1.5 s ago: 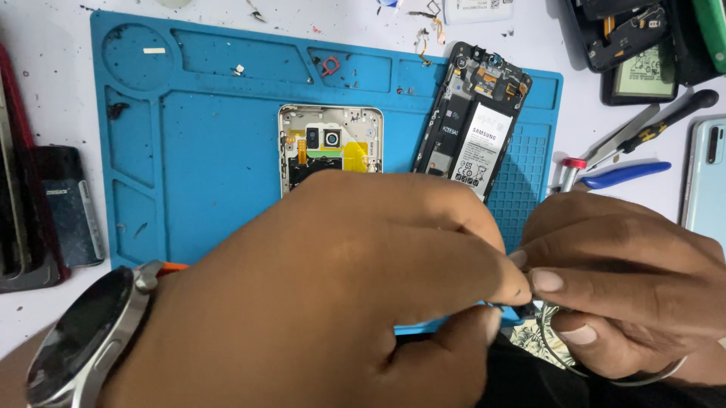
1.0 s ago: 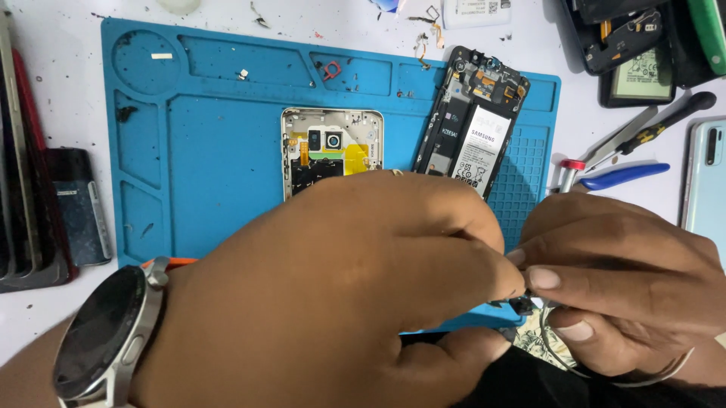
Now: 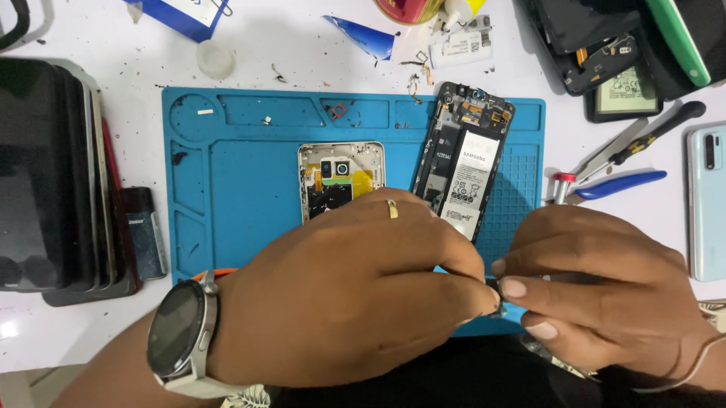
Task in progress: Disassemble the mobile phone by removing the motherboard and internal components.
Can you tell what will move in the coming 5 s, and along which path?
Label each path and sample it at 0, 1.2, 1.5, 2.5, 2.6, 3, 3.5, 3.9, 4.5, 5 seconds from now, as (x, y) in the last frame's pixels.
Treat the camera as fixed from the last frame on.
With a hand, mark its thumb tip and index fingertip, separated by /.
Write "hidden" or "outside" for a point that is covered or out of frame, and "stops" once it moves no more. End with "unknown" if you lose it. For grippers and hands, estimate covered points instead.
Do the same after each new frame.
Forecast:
blue phone motherboard: (501, 295) (508, 291) (512, 290) (507, 291) (507, 291) (507, 289) (506, 286) (507, 285) (508, 282) (502, 279)
left hand: (466, 292)/(488, 302) (477, 292)/(494, 290) (480, 292)/(496, 293) (469, 266)/(527, 281) (476, 276)/(517, 264) (477, 283)/(511, 241) (473, 293)/(513, 219) (476, 285)/(518, 221) (473, 275)/(524, 238) (482, 263)/(509, 207)
right hand: (540, 321)/(501, 285) (542, 304)/(510, 274) (542, 298)/(511, 274) (542, 299)/(512, 273) (544, 304)/(516, 274) (543, 302)/(513, 273) (542, 297)/(513, 271) (543, 299)/(513, 270) (542, 297)/(516, 267) (505, 304)/(510, 274)

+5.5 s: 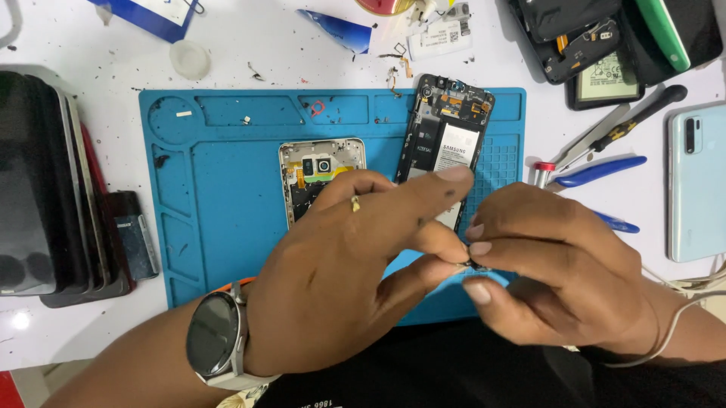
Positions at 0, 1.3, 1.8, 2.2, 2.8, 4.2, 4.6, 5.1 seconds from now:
blue phone motherboard: (476, 265) (487, 262) (499, 265) (497, 272) (474, 263) (496, 268) stops
left hand: (456, 262)/(457, 183) (455, 268)/(447, 157) (453, 269)/(448, 156) (450, 273)/(459, 198) (450, 261)/(439, 171) (454, 273)/(446, 159) (455, 273)/(444, 161) (457, 275)/(452, 164)
right hand: (476, 281)/(482, 249) (486, 276)/(508, 251) (490, 281)/(523, 237) (487, 285)/(520, 236) (482, 284)/(479, 254) (485, 290)/(519, 249) (486, 294)/(520, 251) (487, 291)/(529, 242)

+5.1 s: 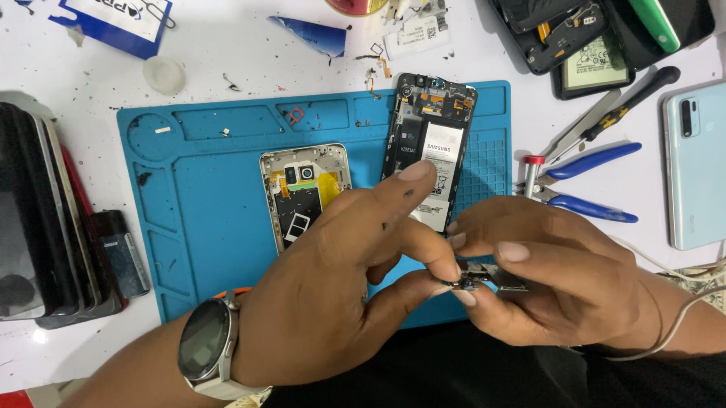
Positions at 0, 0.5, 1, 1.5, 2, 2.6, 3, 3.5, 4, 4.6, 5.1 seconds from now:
blue phone motherboard: (481, 275) (480, 277) (470, 243) (447, 130) (422, 124) (425, 123) (423, 126) (421, 127) (407, 134) (399, 136) (393, 138)
curved metal tweezers: (583, 122) (583, 122) (583, 122) (583, 122) (583, 122) (583, 122) (584, 133) (531, 163) (458, 204) (495, 172) (471, 173)
left hand: (438, 282)/(424, 169) (437, 279)/(429, 180) (427, 251)/(385, 135) (377, 178)/(390, 137) (401, 188)/(373, 78) (395, 187)/(381, 78) (392, 187)/(382, 74) (392, 182)/(386, 82) (389, 171)/(367, 93) (389, 163)/(363, 98) (392, 163)/(362, 86)
right hand: (472, 295)/(506, 246) (468, 294)/(511, 243) (463, 251)/(474, 216) (498, 147)/(507, 89) (494, 148)/(504, 71) (550, 187)/(555, 153) (572, 158)/(559, 145) (603, 187)/(544, 194) (486, 215)/(473, 213) (492, 173)/(540, 92) (462, 185)/(511, 72)

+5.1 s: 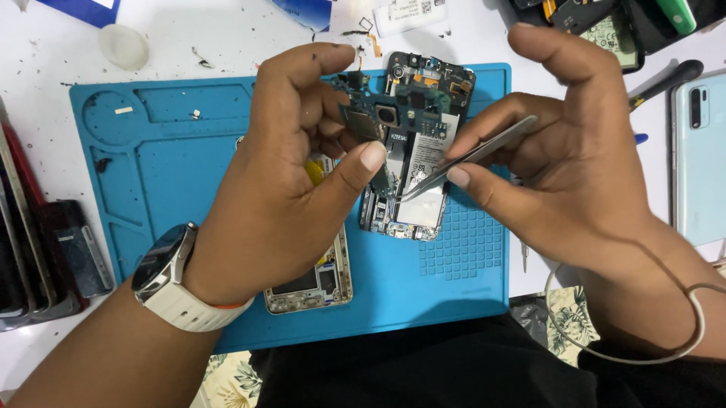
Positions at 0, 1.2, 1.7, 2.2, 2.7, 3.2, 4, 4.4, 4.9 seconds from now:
blue phone motherboard: (379, 118) (390, 108) (408, 104) (410, 104) (433, 103) (425, 96) (417, 89) stops
curved metal tweezers: (468, 158) (462, 153) (467, 132) (467, 139) (469, 138) (470, 139) (514, 129) (507, 123) (511, 119)
left hand: (377, 147)/(343, 57) (379, 152)/(344, 45) (375, 158)/(351, 45) (376, 158)/(352, 48) (386, 161)/(364, 53) (388, 173)/(407, 117) (400, 199)/(403, 177) (407, 211)/(398, 183) (399, 194)/(400, 187)
right hand: (457, 175)/(516, 43) (456, 166)/(473, 60) (467, 135)/(496, 46) (466, 138)/(483, 61) (469, 141)/(486, 60) (470, 140)/(485, 41) (509, 106)/(540, 22) (504, 103)/(530, 27) (509, 102)/(535, 22)

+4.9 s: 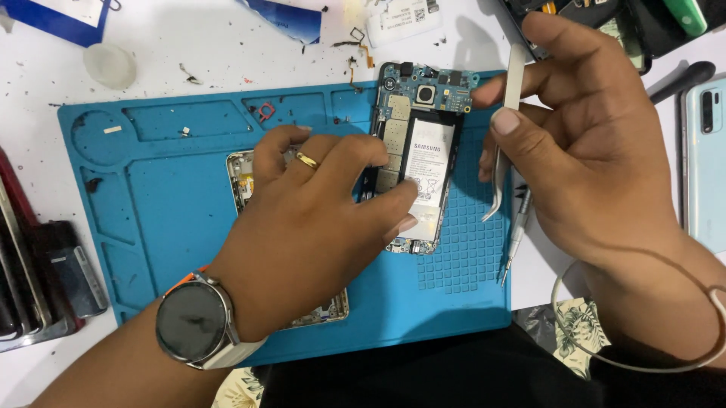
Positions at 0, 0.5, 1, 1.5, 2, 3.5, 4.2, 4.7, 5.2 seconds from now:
curved metal tweezers: (506, 131) (507, 120) (570, 61) (529, 71) (519, 63) (513, 71) (514, 101) (509, 96) (507, 102)
left hand: (393, 209)/(392, 203) (396, 205)/(384, 196) (425, 154)/(404, 30) (413, 144)/(410, 45) (415, 147)/(408, 47) (416, 149)/(410, 50) (417, 153)/(418, 50) (417, 158)/(419, 46) (416, 167)/(416, 47)
right hand: (503, 115)/(529, 30) (500, 105)/(542, 20) (543, 54)/(591, 41) (528, 68)/(566, 55) (513, 65)/(541, 66) (532, 74)/(550, 61) (526, 93)/(538, 80) (504, 90)/(546, 69) (506, 83)/(547, 50)

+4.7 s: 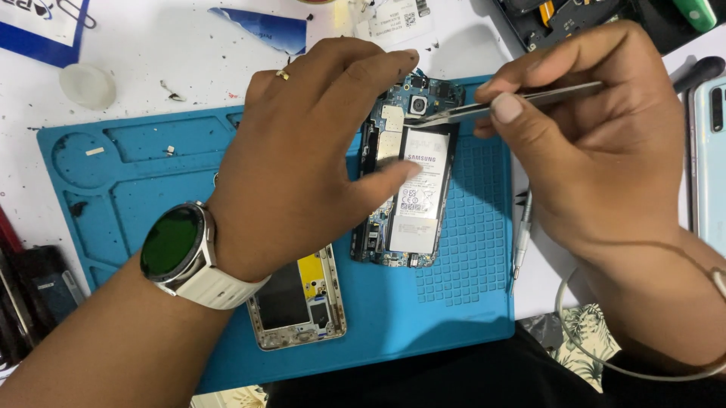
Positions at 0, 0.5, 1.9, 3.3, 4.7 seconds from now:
blue phone motherboard: (404, 113) (401, 114) (404, 116) (402, 131) (418, 126)
curved metal tweezers: (503, 107) (500, 113) (499, 116) (499, 123) (506, 118)
left hand: (409, 170)/(405, 57) (409, 179)/(402, 58) (403, 177)/(409, 52) (370, 143)/(388, 40) (359, 128)/(419, 88)
right hand: (497, 100)/(540, 77) (499, 93)/(541, 59) (507, 100)/(519, 78) (510, 113)/(551, 46) (529, 107)/(542, 59)

